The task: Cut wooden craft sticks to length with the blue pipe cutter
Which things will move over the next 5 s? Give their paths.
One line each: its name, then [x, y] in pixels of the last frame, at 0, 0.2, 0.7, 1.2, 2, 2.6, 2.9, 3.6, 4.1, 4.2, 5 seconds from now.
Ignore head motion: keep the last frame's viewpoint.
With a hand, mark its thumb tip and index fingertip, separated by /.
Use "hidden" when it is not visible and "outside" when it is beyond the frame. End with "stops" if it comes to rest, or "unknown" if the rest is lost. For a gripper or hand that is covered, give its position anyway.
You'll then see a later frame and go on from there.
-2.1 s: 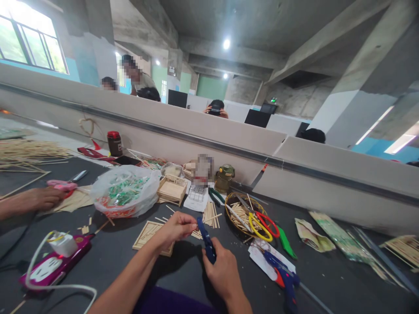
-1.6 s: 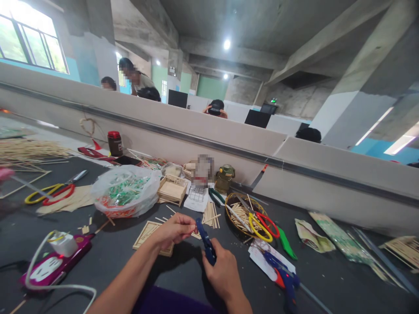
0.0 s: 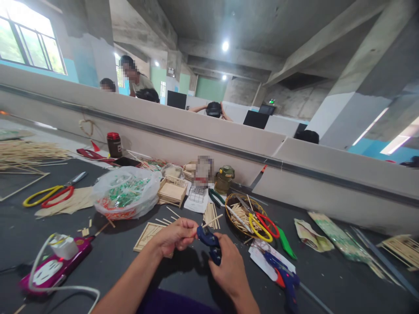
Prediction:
blue pipe cutter: [211, 243] [215, 243] [205, 260] [217, 272] stops
short wooden craft stick: [209, 222] [195, 215] [195, 214] [211, 233] [212, 239] stops
left hand: [199, 230]/[195, 236] [197, 217]/[196, 225] [196, 219]/[197, 220] [205, 235]/[207, 239] [209, 239]/[209, 245] [209, 238]/[208, 246] [209, 241]/[209, 248] [209, 241]/[208, 249] [209, 242]/[208, 249] [209, 241]/[209, 248] [212, 244]/[207, 253]
right hand: [215, 259]/[212, 238] [218, 258]/[216, 237] [203, 263]/[207, 245] [218, 242]/[215, 228] [216, 241]/[213, 240] [216, 240]/[212, 241] [216, 243]/[212, 243] [216, 243]/[212, 245] [216, 243]/[212, 245] [216, 242]/[212, 244] [214, 244]/[211, 248]

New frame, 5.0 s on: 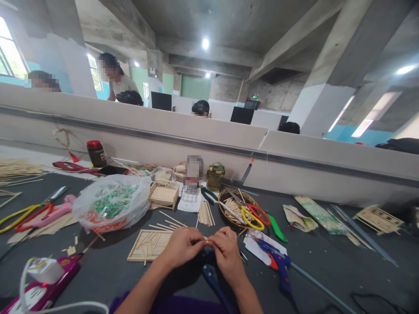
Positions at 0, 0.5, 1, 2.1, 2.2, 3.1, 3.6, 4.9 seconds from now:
short wooden craft stick: [206, 239] [205, 236] hidden [209, 232] [209, 235] [197, 234] [185, 233] [186, 224]
wooden stick offcut: hidden [209, 239] [212, 223] hidden hidden [202, 238] [189, 248] [195, 242]
left hand: [208, 241]/[203, 251] [204, 235]/[207, 240] [194, 218]/[196, 219] [210, 234]/[207, 242] [211, 237]/[209, 246] [202, 223]/[200, 232] [184, 213]/[186, 219] [186, 212]/[189, 219]
right hand: [210, 241]/[207, 246] [213, 237]/[207, 237] [217, 233]/[210, 226] [212, 233]/[210, 230] [212, 234]/[210, 236] [206, 237]/[205, 239] [189, 252]/[189, 259] [196, 248]/[198, 255]

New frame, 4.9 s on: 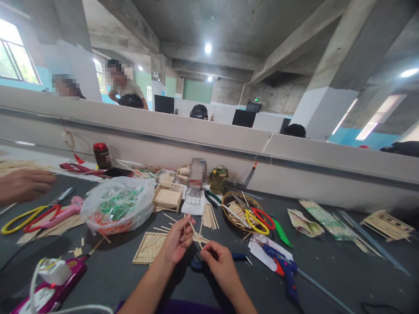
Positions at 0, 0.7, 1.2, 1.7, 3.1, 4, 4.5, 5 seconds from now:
short wooden craft stick: [192, 227] [194, 228] [186, 228] [190, 224] [180, 226] [183, 227] stops
wooden stick offcut: [200, 245] [202, 245] [217, 226] [213, 216] [244, 203] hidden hidden hidden
thin wooden craft stick: hidden hidden hidden hidden hidden [203, 225] [213, 218] [215, 220]
left hand: [191, 215]/[194, 222] [191, 217]/[194, 220] [190, 220]/[192, 219] [195, 222]/[195, 220] [182, 216]/[182, 216] [185, 218]/[185, 217] stops
right hand: [202, 251]/[203, 259] [203, 250]/[205, 258] [220, 239]/[217, 236] [215, 225]/[213, 224] [246, 217]/[245, 216] [201, 239]/[199, 242] [218, 228]/[214, 230] [219, 230]/[218, 232]

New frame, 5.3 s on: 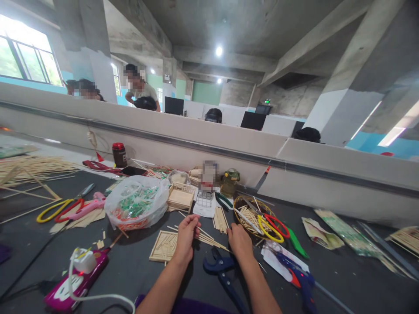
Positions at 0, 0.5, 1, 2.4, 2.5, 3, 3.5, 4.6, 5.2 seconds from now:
short wooden craft stick: [198, 228] [200, 230] hidden [199, 219] [200, 221] [204, 224] [216, 222] [227, 221] [226, 220]
long wooden craft stick: hidden hidden hidden [207, 235] [207, 235] [212, 233] [223, 219] [229, 219] [230, 216]
left hand: [200, 219]/[199, 218] [204, 220]/[203, 219] [206, 230]/[215, 227] [205, 219]/[202, 218] [205, 219]/[203, 217] [207, 222]/[208, 222] [213, 228]/[216, 225] [222, 226]/[227, 228] [213, 224]/[217, 221]
right hand: [231, 230]/[231, 232] [230, 230]/[229, 232] [221, 232]/[222, 238] [219, 237]/[216, 238] [220, 238]/[216, 239] [224, 238]/[220, 239] [229, 221]/[226, 221] unknown

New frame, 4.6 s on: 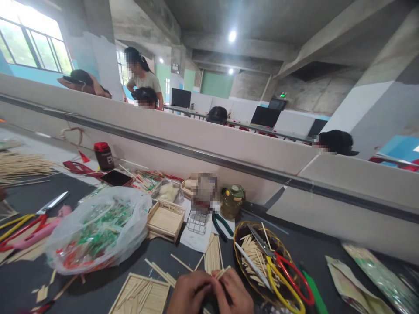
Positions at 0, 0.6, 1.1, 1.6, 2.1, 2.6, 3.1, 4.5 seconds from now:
short wooden craft stick: [221, 275] [219, 275] [212, 276] [218, 282] [218, 279] [222, 274] stops
long wooden craft stick: [224, 271] [226, 267] [214, 269] [224, 265] [221, 268] [225, 267] stops
left hand: [213, 284]/[221, 287] [200, 277]/[207, 271] [203, 293]/[211, 275] [208, 305]/[216, 300] [211, 298]/[217, 299] [213, 298]/[221, 297] [214, 299]/[220, 301] [218, 296]/[219, 303]

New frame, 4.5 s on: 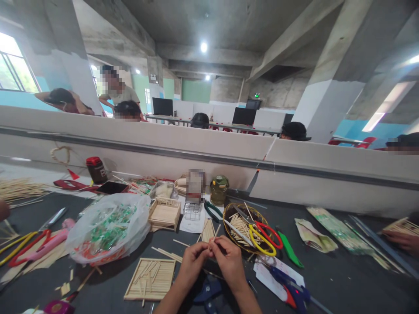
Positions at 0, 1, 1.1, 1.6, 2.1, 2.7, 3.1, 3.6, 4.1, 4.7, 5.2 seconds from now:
blue pipe cutter: [209, 292] [210, 295] [220, 291] [224, 270] [221, 273] [225, 282] [227, 284] [226, 288] [227, 287] [228, 286] [245, 281]
short wooden craft stick: [215, 237] [196, 243] [193, 239] hidden hidden hidden hidden hidden hidden hidden [216, 277]
long wooden craft stick: [217, 231] [198, 240] [197, 239] [216, 241] [218, 248] [224, 257] [230, 262] [232, 267] [234, 268] [234, 265] [222, 252]
left hand: [212, 250]/[214, 256] [195, 237]/[197, 242] [195, 238]/[197, 244] [203, 257]/[202, 269] [203, 262]/[202, 274] [207, 269]/[206, 282] [214, 274]/[212, 287] [215, 276]/[213, 289] [216, 276]/[213, 290] [217, 276]/[214, 288] [221, 264]/[222, 268]
right hand: [212, 242]/[208, 250] [229, 301]/[221, 284] [239, 302]/[229, 281] [236, 292]/[227, 260] [233, 296]/[222, 261] [235, 309]/[224, 276] [237, 308]/[227, 272] outside/[225, 275] outside/[224, 280] [236, 311]/[225, 278] [238, 292]/[239, 270]

